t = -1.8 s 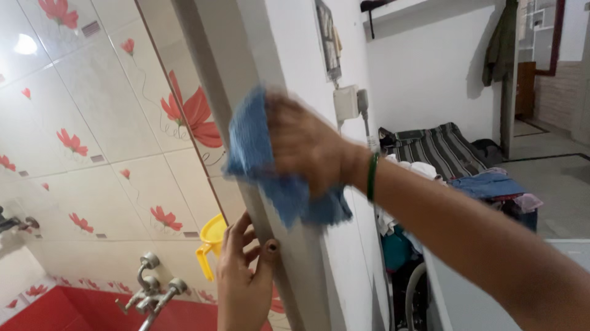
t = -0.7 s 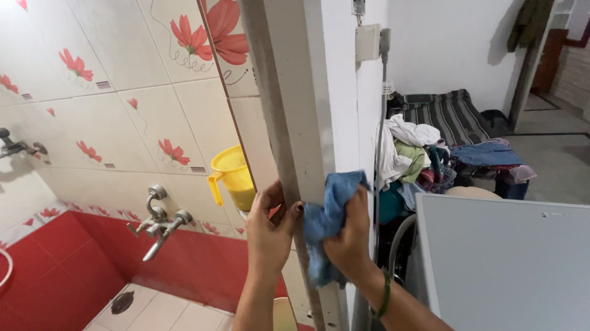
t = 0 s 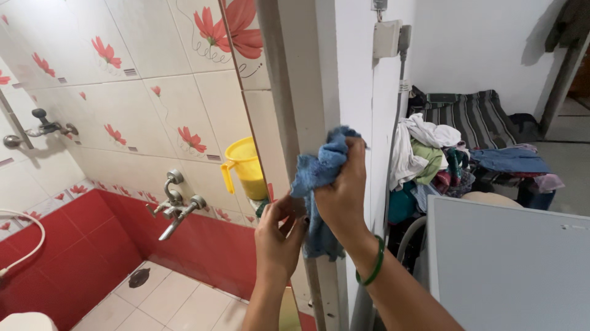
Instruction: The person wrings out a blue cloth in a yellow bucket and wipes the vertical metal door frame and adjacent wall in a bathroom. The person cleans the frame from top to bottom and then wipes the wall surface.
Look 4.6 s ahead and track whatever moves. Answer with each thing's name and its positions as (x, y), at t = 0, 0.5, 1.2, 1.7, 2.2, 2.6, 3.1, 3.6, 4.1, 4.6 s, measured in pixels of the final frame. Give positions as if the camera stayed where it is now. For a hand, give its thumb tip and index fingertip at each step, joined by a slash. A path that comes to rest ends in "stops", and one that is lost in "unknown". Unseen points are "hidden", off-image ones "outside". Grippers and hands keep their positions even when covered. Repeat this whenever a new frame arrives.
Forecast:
blue cleaning cloth: (323, 184) (326, 272) (331, 288) (326, 231) (331, 322) (302, 178) (315, 263) (314, 227) (311, 181) (327, 263)
left hand: (301, 219)/(292, 193) (298, 240)/(295, 219) (312, 232)/(292, 231) (305, 249)/(295, 236) (307, 291)/(301, 268) (280, 248)/(282, 228) (266, 239)/(288, 212) (287, 235)/(284, 202) (277, 242)/(292, 208) (287, 289)/(280, 268)
right hand: (320, 165)/(333, 147) (328, 253)/(339, 236) (328, 274)/(341, 257) (323, 215)/(336, 198) (332, 302)/(338, 296) (287, 195)/(309, 166) (323, 267)/(314, 262) unknown

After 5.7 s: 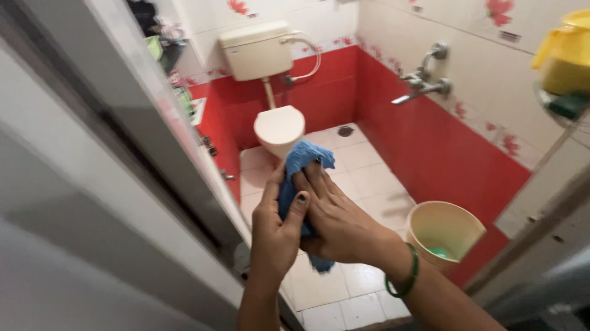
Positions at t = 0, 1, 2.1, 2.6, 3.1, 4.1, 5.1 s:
blue cleaning cloth: (300, 179) (90, 162) (189, 213) (27, 23) (16, 61) outside outside
left hand: (308, 191)/(293, 159) outside/(2, 222) (136, 319)/(76, 208) (103, 251)/(6, 211) (101, 171)/outside (97, 171)/outside (102, 170)/outside
right hand: (300, 240)/(296, 174) (119, 157)/(92, 122) (199, 235)/(174, 214) (28, 37)/outside (26, 71)/outside outside unknown

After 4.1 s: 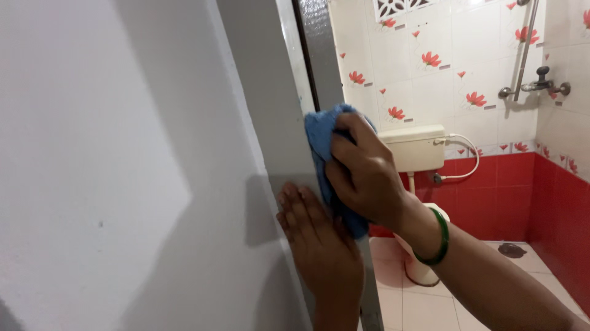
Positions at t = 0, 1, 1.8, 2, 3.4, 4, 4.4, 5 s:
blue cleaning cloth: (327, 152) (319, 153) (313, 162) (291, 104) hidden (300, 112) (316, 166) (341, 271)
left hand: (336, 217)/(301, 191) (337, 217)/(305, 184) (340, 221)/(310, 200) (338, 226)/(309, 199) (341, 248)/(324, 218) (339, 312)/(319, 259) outside/(301, 266) outside/(313, 294)
right hand: (324, 155)/(319, 136) (283, 106)/(308, 107) (294, 155)/(315, 145) (260, 70)/(289, 52) unknown

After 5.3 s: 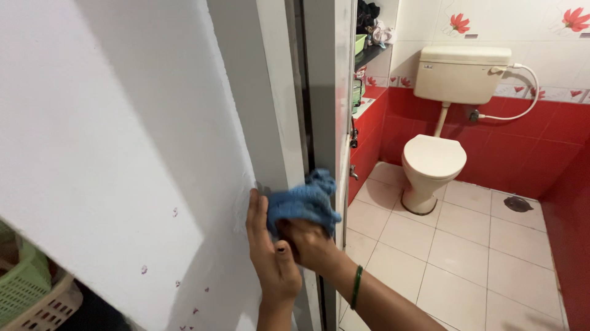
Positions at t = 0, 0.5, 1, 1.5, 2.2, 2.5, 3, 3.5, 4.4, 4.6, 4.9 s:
blue cleaning cloth: (304, 204) (324, 237) (331, 96) (352, 131) (320, 37) (326, 130) outside (255, 91) (310, 263) (315, 299) (341, 258)
left hand: (278, 243)/(265, 195) (287, 227)/(275, 189) (301, 157)/(280, 121) (298, 157)/(289, 129) (293, 163)/(294, 134) (295, 167)/(292, 138) (297, 171)/(291, 141) (265, 242)/(269, 210) (283, 309)/(283, 276) (292, 307)/(288, 277) (283, 290)/(283, 255)
right hand: (279, 235)/(275, 220) (321, 259)/(316, 256) (313, 142)/(319, 120) (362, 146)/(358, 125) (313, 55)/(314, 21) (324, 143)/(318, 127) outside (240, 97)/(253, 73) (293, 282)/(294, 271) (314, 299)/(312, 295) (335, 234)/(341, 236)

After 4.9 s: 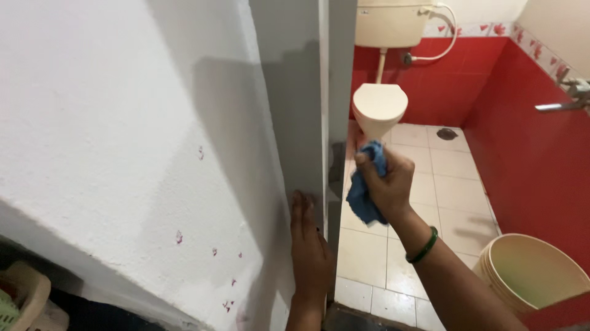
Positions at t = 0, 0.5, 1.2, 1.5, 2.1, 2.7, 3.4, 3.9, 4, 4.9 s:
blue cleaning cloth: (366, 184) (338, 187) (322, 145) (321, 189) (324, 192) (323, 238) (339, 251) (327, 259) (329, 260) (330, 245)
left hand: (312, 233)/(305, 197) (314, 225)/(306, 195) (315, 227)/(307, 212) (317, 242)/(310, 224) (337, 263)/(311, 232) (329, 302)/(314, 256) (320, 305)/(307, 263) (317, 313)/(305, 274) (321, 309)/(312, 273) (326, 270)/(316, 263)
right hand: (356, 161)/(360, 164) (339, 198)/(334, 193) (301, 162)/(321, 119) (310, 205)/(318, 178) (313, 212)/(324, 179) (318, 255)/(321, 242) (330, 257)/(332, 246) (316, 267)/(327, 252) (315, 273)/(325, 257) (330, 247)/(332, 240)

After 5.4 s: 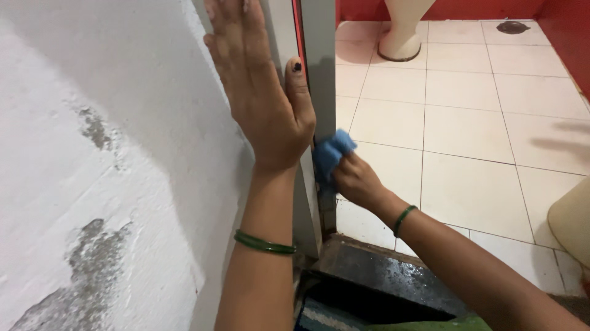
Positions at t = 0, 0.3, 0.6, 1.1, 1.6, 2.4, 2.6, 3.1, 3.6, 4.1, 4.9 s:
blue cleaning cloth: (331, 156) (366, 154) (311, 41) (334, 166) (275, 90) (318, 226) (324, 251) (323, 254) (318, 258) (323, 257) (324, 255)
left hand: (291, 59)/(251, 10) (288, 61)/(251, 6) (288, 60)/(253, 11) (293, 68)/(267, 21) (268, 163)/(247, 96) (312, 251)/(300, 212) (315, 256)/(303, 225) (321, 258)/(307, 236) (315, 256)/(303, 232) (311, 256)/(305, 233) (309, 257)/(304, 235)
right hand: (337, 176)/(333, 169) (369, 153)/(370, 154) (314, 50)/(319, 24) (339, 175)/(339, 178) (278, 113)/(274, 83) (310, 246)/(309, 215) (319, 262)/(319, 255) (326, 254)/(325, 252) (323, 255)/(324, 254) (325, 246)/(323, 247) (325, 248)/(324, 248)

